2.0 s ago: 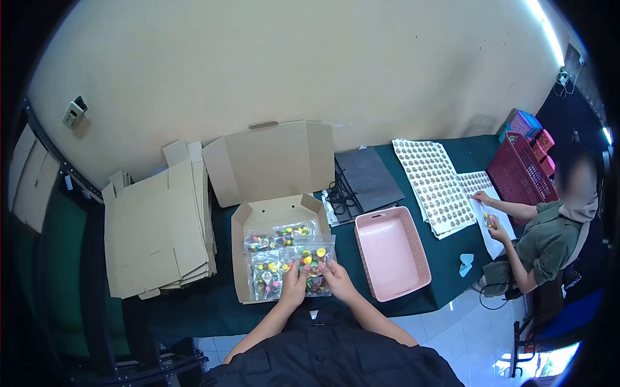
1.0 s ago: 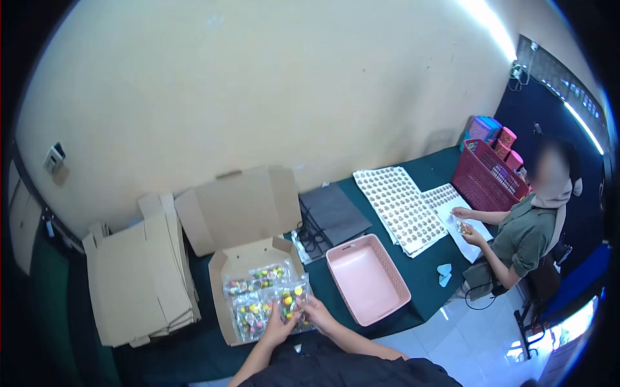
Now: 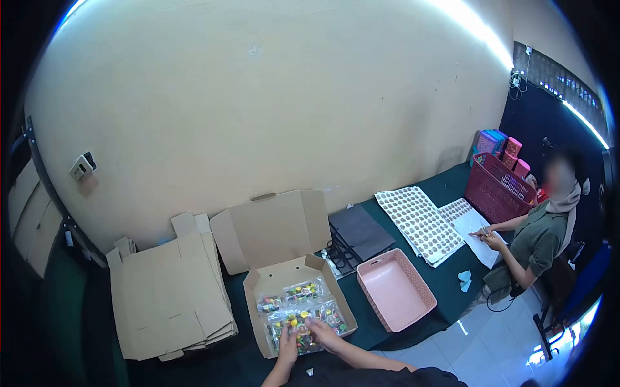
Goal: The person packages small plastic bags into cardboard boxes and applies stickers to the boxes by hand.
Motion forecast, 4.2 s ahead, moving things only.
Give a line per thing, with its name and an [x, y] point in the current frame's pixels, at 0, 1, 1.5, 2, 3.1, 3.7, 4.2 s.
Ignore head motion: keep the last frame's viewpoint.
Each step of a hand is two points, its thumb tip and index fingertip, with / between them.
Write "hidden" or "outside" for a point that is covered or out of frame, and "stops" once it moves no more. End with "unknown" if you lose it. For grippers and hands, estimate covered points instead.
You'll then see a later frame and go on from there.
clear plastic bag of colorful pieces: [300, 326] [303, 306] [304, 317] [314, 312] stops
left hand: [294, 328]/[293, 322] [314, 315]/[300, 304] [302, 318]/[298, 313] [326, 325]/[310, 310] [301, 312]/[304, 308] [305, 313]/[306, 308] [320, 320]/[309, 307]
right hand: [306, 322]/[301, 322] [311, 308]/[305, 307] [311, 316]/[304, 314] [320, 314]/[315, 309] stops

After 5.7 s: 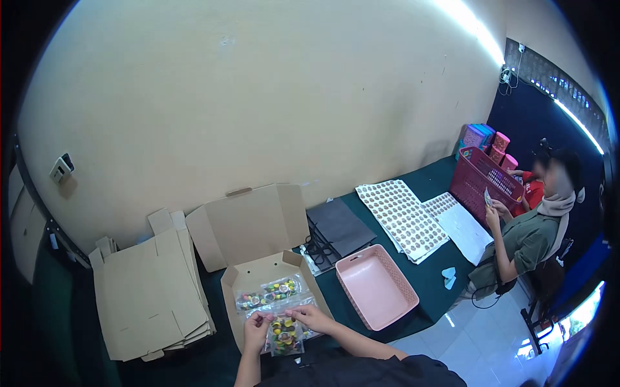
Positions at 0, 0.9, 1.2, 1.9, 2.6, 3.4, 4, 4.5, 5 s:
clear plastic bag of colorful pieces: [285, 333] [290, 320] [287, 322] [280, 306] [294, 321] [282, 319] [294, 329] [288, 324] [291, 321]
left hand: [272, 316]/[271, 317] [273, 313]/[283, 310] [274, 318]/[273, 317] [284, 315]/[267, 299] [277, 315]/[285, 306] [289, 321]/[280, 309] [270, 315]/[278, 314] [284, 318]/[280, 309] [272, 318]/[274, 313]
right hand: [288, 313]/[283, 313] [289, 304]/[282, 304] [291, 303]/[282, 305] [289, 304]/[280, 300] [301, 292]/[293, 294] [289, 308]/[282, 306] [294, 306]/[286, 308] [283, 313]/[281, 299] [295, 303]/[289, 313]

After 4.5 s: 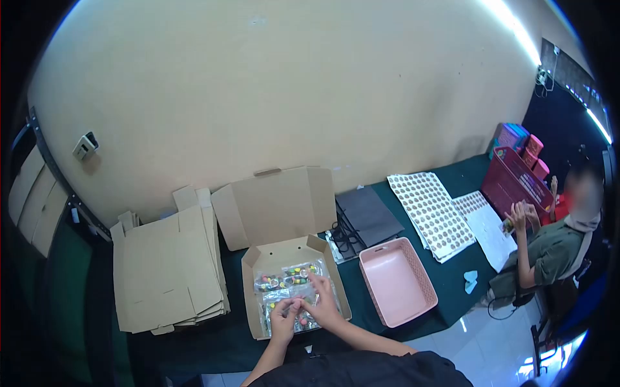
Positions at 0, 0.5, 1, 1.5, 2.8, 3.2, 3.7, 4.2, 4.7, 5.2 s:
clear plastic bag of colorful pieces: hidden hidden hidden hidden hidden hidden hidden [387, 290] [396, 277] [311, 291]
left hand: [299, 304]/[296, 295] [288, 303]/[291, 298] [311, 315]/[297, 297] [292, 304]/[288, 296] unknown
right hand: [300, 299]/[299, 284] [313, 290]/[306, 299] [314, 294]/[308, 301] [301, 300]/[298, 300] [302, 314]/[315, 295] [303, 315]/[314, 294] [308, 308]/[314, 291] [363, 277]/[364, 270] [386, 285]/[398, 284] [313, 300]/[314, 285]

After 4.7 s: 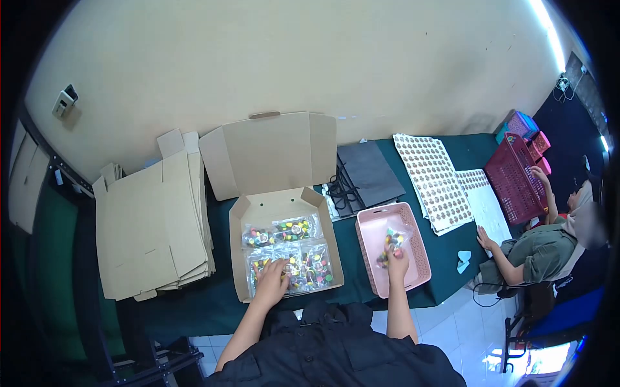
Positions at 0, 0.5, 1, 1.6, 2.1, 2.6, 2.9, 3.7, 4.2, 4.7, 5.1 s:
clear plastic bag of colorful pieces: [393, 245] [307, 257] [304, 262] [303, 269] [306, 269] [307, 271] [299, 272] [299, 277] [307, 275] [304, 274] [300, 275]
left hand: [289, 276]/[287, 262] [305, 262]/[303, 252] [300, 267]/[299, 258] [300, 269]/[298, 258] [311, 278]/[302, 260] [312, 282]/[297, 260] [299, 272]/[294, 259] [290, 274]/[292, 263] [312, 286]/[299, 261] [309, 279]/[296, 260] [293, 273]/[292, 261]
right hand: [382, 252]/[394, 251] [307, 266]/[309, 248] [307, 270]/[304, 257] [308, 268]/[302, 258] [311, 266]/[304, 258] [309, 266]/[305, 264] [306, 268]/[297, 267] [305, 276]/[297, 270] [309, 270]/[301, 265] stops

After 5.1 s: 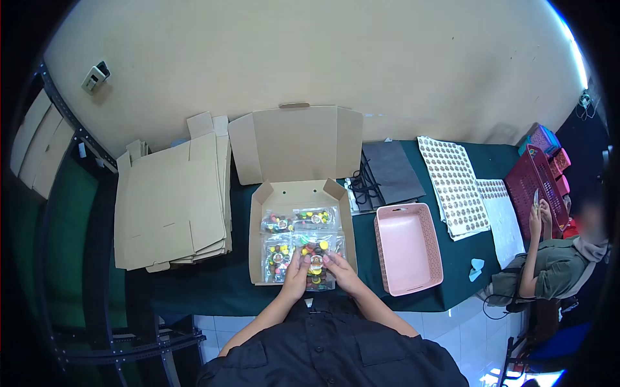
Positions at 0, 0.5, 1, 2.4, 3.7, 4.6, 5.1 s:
clear plastic bag of colorful pieces: [316, 259] [323, 260] [315, 260] [315, 236] [311, 252] [314, 244] [335, 223]
left hand: [308, 257]/[309, 247] [325, 272]/[316, 248] [306, 258]/[310, 249] [327, 263]/[314, 231] [307, 251]/[309, 248] [318, 259]/[307, 233] [334, 224]/[338, 219]
right hand: [323, 258]/[317, 251] [327, 254]/[320, 252] [323, 258]/[316, 254] [322, 251]/[322, 231] [319, 250]/[315, 247] [317, 253]/[313, 237] [344, 223]/[340, 220]

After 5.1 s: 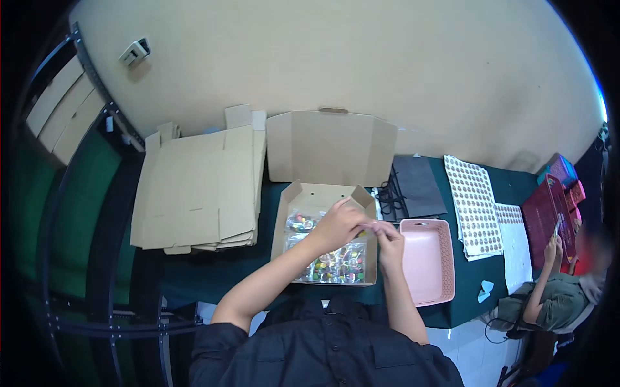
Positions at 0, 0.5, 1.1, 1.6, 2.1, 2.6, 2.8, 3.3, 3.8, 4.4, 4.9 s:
clear plastic bag of colorful pieces: [367, 227] [376, 215] [377, 229] [388, 230] [383, 242] [371, 254] [369, 259] [361, 255] [356, 248] [335, 250] [335, 256]
left hand: [367, 229]/[371, 224] [392, 231]/[390, 232] [409, 232]/[413, 225] [406, 239]/[412, 236] [413, 249]/[411, 247] [400, 257]/[406, 254] [396, 254]/[399, 252] [392, 250]/[390, 244] [352, 242]/[357, 240] [334, 251]/[334, 241] [328, 253]/[333, 248]
right hand: [375, 228]/[371, 225] [396, 234]/[399, 231] [393, 232]/[399, 223] [417, 236]/[408, 231] [408, 247]/[400, 242] [410, 249]/[404, 245] [398, 252]/[393, 247] [383, 250]/[386, 244] [372, 240]/[374, 239] [340, 251]/[340, 247] [344, 255]/[340, 252]

